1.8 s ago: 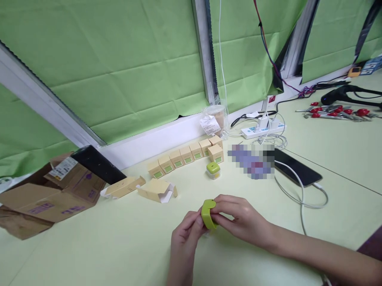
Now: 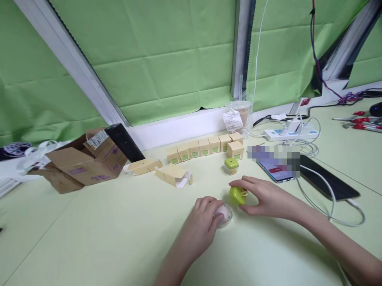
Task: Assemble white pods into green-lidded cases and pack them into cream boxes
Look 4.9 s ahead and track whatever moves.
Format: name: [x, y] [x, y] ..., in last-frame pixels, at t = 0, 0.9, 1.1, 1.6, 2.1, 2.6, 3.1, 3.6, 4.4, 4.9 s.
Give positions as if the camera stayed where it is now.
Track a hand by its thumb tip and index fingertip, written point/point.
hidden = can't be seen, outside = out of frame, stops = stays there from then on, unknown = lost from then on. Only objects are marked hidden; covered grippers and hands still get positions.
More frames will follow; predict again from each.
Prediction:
green case lid: [238, 195] [236, 209] [234, 213] [239, 210] [240, 209] [238, 209] [238, 204] [236, 213] [240, 220] [241, 231]
clear plastic case base: [223, 215] [210, 223] [212, 222] [215, 211] [225, 211] [217, 215] [221, 216] stops
white pod: [222, 213] [217, 221] [217, 221] [212, 209] [217, 212] [199, 195] [217, 202] [222, 210] [228, 215] [229, 231]
left hand: [223, 217]/[228, 209] [221, 234]/[222, 217] [220, 232]/[219, 219] [216, 206]/[214, 202] [216, 206]/[223, 203] [193, 190]/[197, 186] [213, 198]/[214, 197] [228, 211]/[219, 205] [233, 224]/[224, 211] [232, 226]/[234, 216]
right hand: [244, 205]/[230, 188] [249, 225]/[227, 205] [251, 229]/[227, 209] [233, 228]/[226, 205] [230, 220]/[226, 201] [224, 218]/[220, 205] [236, 212]/[229, 191] [232, 220]/[223, 202] [233, 224]/[221, 203] [227, 241]/[223, 222]

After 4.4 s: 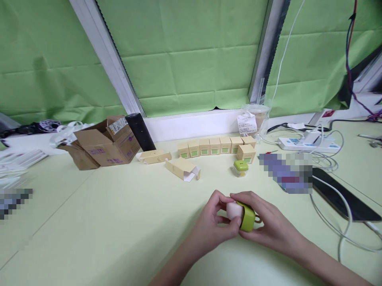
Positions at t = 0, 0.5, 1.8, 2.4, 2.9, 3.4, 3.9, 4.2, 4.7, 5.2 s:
green case lid: [247, 218] [247, 228] [235, 219] [230, 217] [234, 212] [234, 214] [235, 217] [233, 206] [238, 198] [234, 208]
clear plastic case base: [232, 210] [232, 210] [232, 210] [232, 210] [232, 210] [232, 210] [232, 210] [232, 210] [232, 210] [228, 219]
white pod: [235, 211] [235, 226] [231, 223] [230, 221] [235, 214] [236, 215] [237, 217] [233, 206] hidden hidden
left hand: [239, 221]/[231, 207] [240, 221]/[242, 213] [241, 219]/[238, 209] [248, 229]/[243, 214] [251, 225]/[242, 204] [254, 229]/[244, 201] [251, 227]/[244, 205] [242, 213]/[227, 186] [245, 232]/[225, 197] [236, 223]/[231, 203]
right hand: [238, 221]/[230, 198] [231, 235]/[230, 216] [245, 226]/[228, 211] [249, 227]/[233, 223] [243, 226]/[230, 199] [243, 226]/[233, 206] [243, 228]/[230, 208] [238, 225]/[230, 187] [242, 210]/[233, 190] [241, 218]/[224, 199]

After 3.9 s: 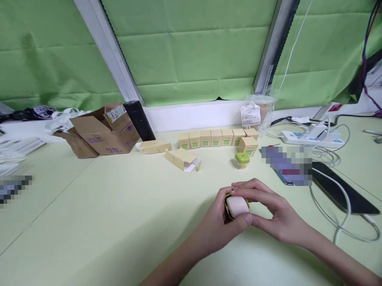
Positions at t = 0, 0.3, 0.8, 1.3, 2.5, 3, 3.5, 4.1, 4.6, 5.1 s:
green case lid: [236, 207] [235, 196] [239, 189] [234, 198] [236, 196] [233, 201] [232, 201] [257, 170] [252, 185] [249, 167]
clear plastic case base: [234, 198] [234, 198] [234, 198] [231, 208] [237, 209] [238, 213] [246, 213] [297, 173] [289, 201] hidden
white pod: [238, 207] [235, 196] hidden hidden hidden hidden hidden [249, 177] [254, 195] hidden
cream box with green label: [183, 160] [183, 160] [183, 160] [183, 160] [183, 160] [183, 160] [200, 172] [229, 193] [206, 167] [219, 178]
left hand: [252, 216]/[245, 196] [243, 203]/[229, 177] [244, 221]/[225, 188] [235, 212]/[231, 194] [237, 215]/[232, 194] [229, 207]/[213, 174] unknown
right hand: [243, 217]/[231, 198] [239, 215]/[231, 177] [242, 201]/[234, 181] [241, 208]/[224, 190] [243, 207]/[226, 191] [237, 217]/[223, 195] [239, 214]/[224, 195] [260, 181]/[253, 159] [255, 187]/[243, 182] [252, 172]/[245, 159]

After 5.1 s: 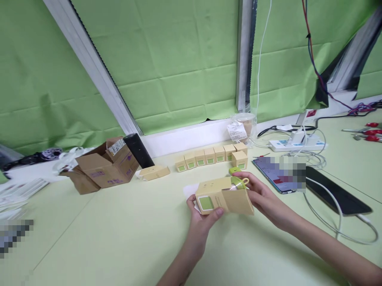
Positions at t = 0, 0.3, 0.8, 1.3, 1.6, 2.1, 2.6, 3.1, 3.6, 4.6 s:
cream box with green label: [214, 198] [217, 199] [229, 185] [224, 195] [223, 198] [221, 200] [225, 200] [227, 202] [232, 204] [219, 197]
left hand: [222, 206]/[201, 196] [213, 202]/[201, 195] [203, 195]/[196, 181] [203, 196]/[201, 183] [202, 197]/[203, 184] [213, 204]/[200, 189] [226, 216]/[214, 189] [225, 218]/[226, 201] [227, 223]/[223, 197] [214, 205]/[209, 186]
right hand: [239, 188]/[233, 177] [231, 200]/[231, 185] [242, 182]/[237, 172] [236, 190]/[231, 184] [234, 196]/[234, 187] [235, 200]/[235, 193] [238, 190]/[231, 190] [246, 191]/[227, 188] [235, 193]/[224, 183] [222, 210]/[212, 184]

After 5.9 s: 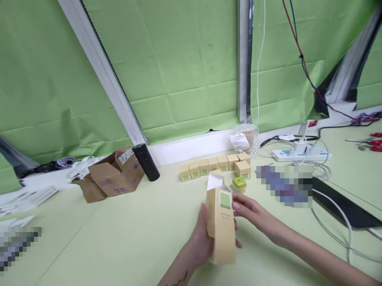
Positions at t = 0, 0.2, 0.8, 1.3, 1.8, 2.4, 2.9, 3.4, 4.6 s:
cream box with green label: [220, 214] [224, 217] [230, 228] [233, 234] [235, 237] [218, 221] [213, 215] [199, 215] [199, 213]
green case lid: [239, 182] [239, 182] [239, 182] [239, 182] [239, 182] [238, 183] [239, 197] [235, 218] [244, 232]
clear plastic case base: [239, 189] [239, 189] [239, 189] [239, 189] [239, 189] [239, 190] [240, 204] [236, 226] [225, 244]
left hand: [204, 203]/[232, 215] [219, 218]/[227, 215] [227, 229]/[211, 206] [233, 238]/[226, 224] [230, 234]/[225, 212] [208, 207]/[211, 203] [202, 204]/[216, 210] [188, 199]/[190, 205] [231, 259]/[231, 231]
right hand: [231, 203]/[221, 196] [234, 203]/[228, 205] [237, 194]/[231, 186] [236, 212]/[231, 207] [235, 211]/[235, 216] [241, 192]/[232, 179] [240, 206]/[234, 196] [239, 231]/[230, 217] [238, 241]/[233, 240]

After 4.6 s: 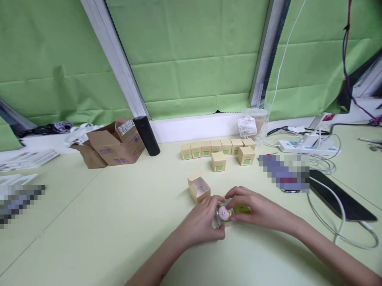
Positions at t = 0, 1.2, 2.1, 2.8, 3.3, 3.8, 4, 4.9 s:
green case lid: [241, 210] [212, 198] [231, 203] [231, 200] [235, 205] [233, 206] [231, 202] [245, 219]
left hand: [224, 230]/[227, 208] [215, 192]/[219, 194] [225, 201]/[229, 200] [228, 202]/[234, 197] [232, 207]/[228, 206] [231, 213]/[227, 209] [229, 210]/[223, 207] [227, 215]/[227, 223]
right hand: [233, 217]/[228, 215] [240, 191]/[240, 182] [229, 201]/[230, 204] [232, 199]/[232, 204] [233, 202]/[235, 208] [233, 203]/[229, 210] [232, 219]/[227, 203] [239, 230]/[239, 206]

